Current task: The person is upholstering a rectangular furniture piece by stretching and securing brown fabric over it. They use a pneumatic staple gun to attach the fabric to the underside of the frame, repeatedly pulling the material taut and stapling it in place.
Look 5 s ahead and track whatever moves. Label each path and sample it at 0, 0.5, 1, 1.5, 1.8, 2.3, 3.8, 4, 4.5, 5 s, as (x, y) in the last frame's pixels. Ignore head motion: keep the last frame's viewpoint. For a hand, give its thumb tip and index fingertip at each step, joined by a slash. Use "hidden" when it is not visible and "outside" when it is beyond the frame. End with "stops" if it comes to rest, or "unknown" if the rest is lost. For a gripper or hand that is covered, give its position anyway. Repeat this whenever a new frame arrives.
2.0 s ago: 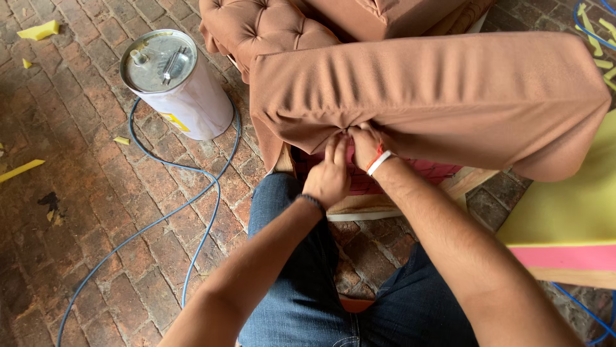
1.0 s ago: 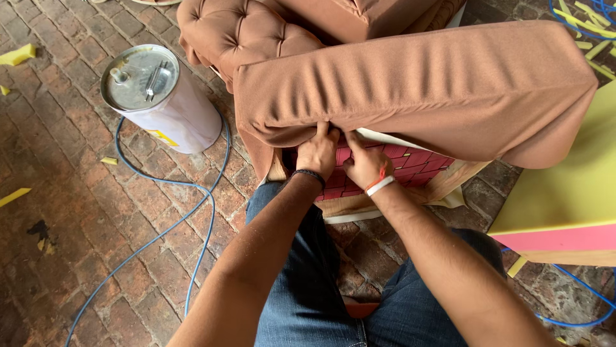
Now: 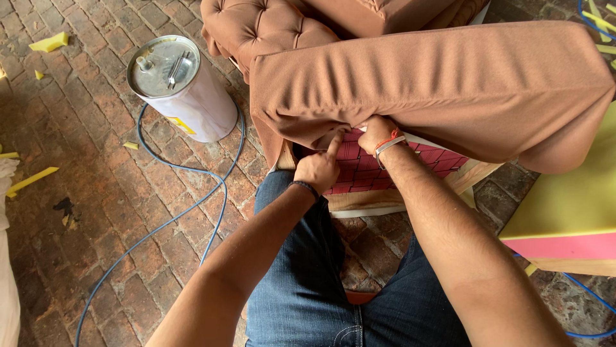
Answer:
rectangular frame covered in brown fabric: (419, 108) (421, 106) (421, 106) (421, 106) (416, 108) (415, 106) (455, 87) (426, 93) (411, 110) (424, 112)
left hand: (333, 163)/(337, 127) (340, 140)/(342, 127) (336, 145)/(345, 127) (334, 149)/(341, 126) (340, 140)/(346, 126) (254, 111)/(249, 97) (287, 133)/(282, 138) (259, 120)/(275, 120) (265, 129)/(255, 104) (285, 123)/(266, 101)
right hand: (364, 139)/(354, 127) (362, 146)/(356, 126) (361, 145)/(355, 125) (363, 142)/(355, 122) (361, 151)/(359, 131) (352, 116)/(360, 77) (559, 8)/(572, 7) (572, 20)/(571, 16) (527, 75)/(521, 75) (525, 92)/(508, 96)

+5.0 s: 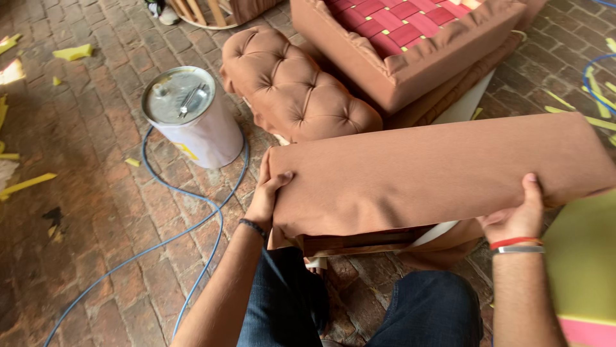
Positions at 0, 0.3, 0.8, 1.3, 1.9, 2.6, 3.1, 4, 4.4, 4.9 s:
rectangular frame covered in brown fabric: (428, 183) (415, 191) (420, 196) (423, 200) (423, 202) (409, 215) (413, 211) (413, 221) stops
left hand: (289, 177)/(273, 149) (288, 185)/(272, 154) (359, 236)/(355, 177) (400, 228)/(400, 197) (287, 200)/(276, 174) (368, 234)/(353, 192) (391, 211)/(390, 209) (379, 254)/(376, 252) (382, 163)/(384, 156) (414, 246)/(450, 222)
right hand: (530, 178)/(513, 175) (476, 225)/(523, 222) (438, 226)/(438, 207) (475, 216)/(462, 209) (466, 200)/(467, 204) (421, 221)/(419, 221) (416, 249)/(426, 226) (416, 263)/(411, 261) (410, 262)/(408, 264) (406, 260)/(401, 261)

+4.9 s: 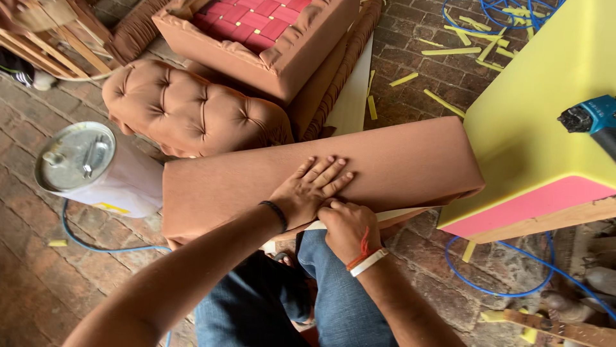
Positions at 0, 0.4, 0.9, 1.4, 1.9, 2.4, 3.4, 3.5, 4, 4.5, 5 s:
rectangular frame covered in brown fabric: (322, 181) (325, 183) (320, 175) (319, 173) (323, 172) (324, 171) (322, 172) (322, 174) (319, 194) stops
blue pneumatic staple gun: (594, 120) (594, 120) (594, 120) (599, 115) (371, 246) (345, 236) (352, 264) (360, 268) (364, 291) (352, 322) (305, 309)
left hand: (335, 203)/(354, 172) (336, 210)/(348, 173) (318, 206)/(340, 162) (313, 205)/(340, 157) (310, 205)/(342, 158) (304, 197)/(343, 157) (301, 200)/(342, 159) (304, 199)/(342, 159) (332, 262)/(327, 219) (340, 343)/(320, 287) (297, 252)/(328, 282)
right hand: (333, 218)/(329, 220) (332, 219)/(331, 222) (428, 180)/(435, 172) (552, 131)/outside (374, 249)/(374, 218) (343, 237)/(345, 214) (361, 257)/(359, 228) (368, 262)/(373, 236) (375, 239)/(354, 227) (386, 242)/(368, 234) (355, 257)/(327, 240)

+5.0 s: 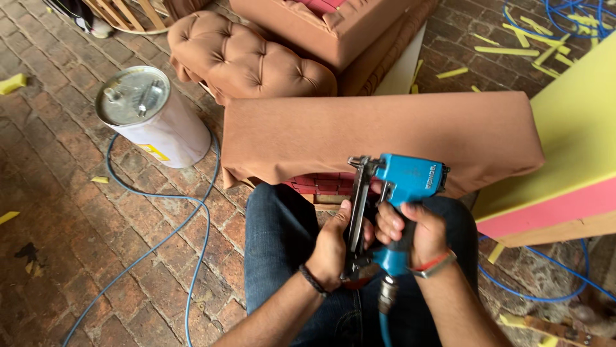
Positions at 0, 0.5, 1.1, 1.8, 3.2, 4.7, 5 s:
rectangular frame covered in brown fabric: (377, 143) (378, 142) (383, 141) (406, 133) (417, 132) (420, 129) (415, 131)
blue pneumatic staple gun: (395, 198) (422, 97) (443, 93) (443, 93) (443, 93) (484, 75) (447, 119)
left hand: (342, 200)/(370, 232) (262, 137)/(248, 114) (263, 129)/(246, 100) (337, 199)/(333, 164) (343, 184)/(341, 175) (347, 181)/(366, 135) (346, 179)/(363, 130)
right hand: (407, 204)/(377, 189) (435, 132)/(426, 102) (411, 172)/(457, 154) (448, 151)/(483, 127) (375, 186)/(371, 187) (446, 108)/(492, 58) (425, 138)/(436, 126)

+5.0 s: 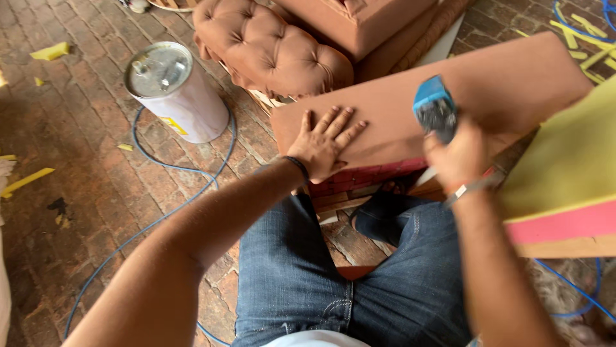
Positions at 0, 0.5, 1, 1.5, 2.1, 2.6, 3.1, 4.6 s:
rectangular frame covered in brown fabric: (419, 125) (423, 120) (421, 123) (412, 127) (422, 125) (421, 125) (422, 126) (405, 125)
blue pneumatic staple gun: (438, 114) (375, 194) (338, 202) (306, 214) (382, 200) (457, 165) (455, 174) (408, 195)
left hand: (344, 168)/(366, 120) (342, 170)/(368, 119) (318, 178)/(324, 129) (307, 176)/(302, 143) (310, 177)/(303, 144) (354, 86)/(354, 82) (394, 158)/(414, 127) (331, 147)/(347, 118)
right hand: (429, 135)/(443, 123) (362, 210)/(364, 209) (339, 212)/(344, 207) (318, 215)/(324, 201) (366, 206)/(376, 200) (427, 176)/(440, 162) (419, 194)/(426, 186) (401, 192)/(417, 170)

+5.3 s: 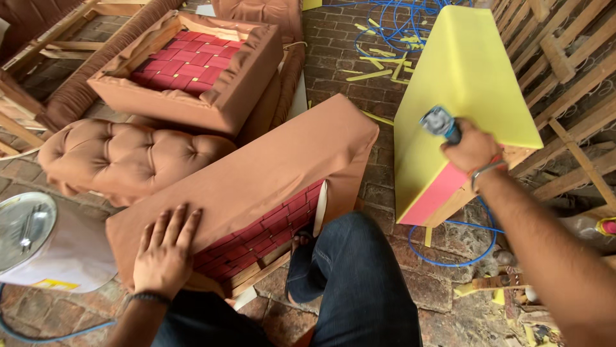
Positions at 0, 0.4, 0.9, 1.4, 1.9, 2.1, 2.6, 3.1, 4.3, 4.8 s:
rectangular frame covered in brown fabric: (255, 198) (255, 192) (255, 201) (262, 196) (269, 187) (270, 187) (250, 198) (260, 194) (252, 187) (251, 187)
blue pneumatic staple gun: (445, 127) (490, 97) (482, 96) (482, 96) (482, 96) (482, 96) (482, 96) (482, 96) (397, 176) (377, 177)
left hand: (192, 249)/(198, 207) (300, 197)/(285, 156) (336, 187)/(336, 174) (352, 181)/(334, 166) (268, 189)/(257, 183) (241, 179)/(236, 178) (399, 142)/(403, 126) (342, 159)/(341, 133) (343, 164)/(362, 135) (340, 166)/(363, 134)
right hand: (445, 147)/(454, 123) (481, 116)/(482, 91) (354, 180)/(353, 167) (352, 178)/(346, 162) (355, 177)/(358, 176) (353, 178)/(359, 178) (355, 182)/(358, 180) (351, 180)/(356, 180) (384, 188)/(389, 179) (366, 192)/(367, 181)

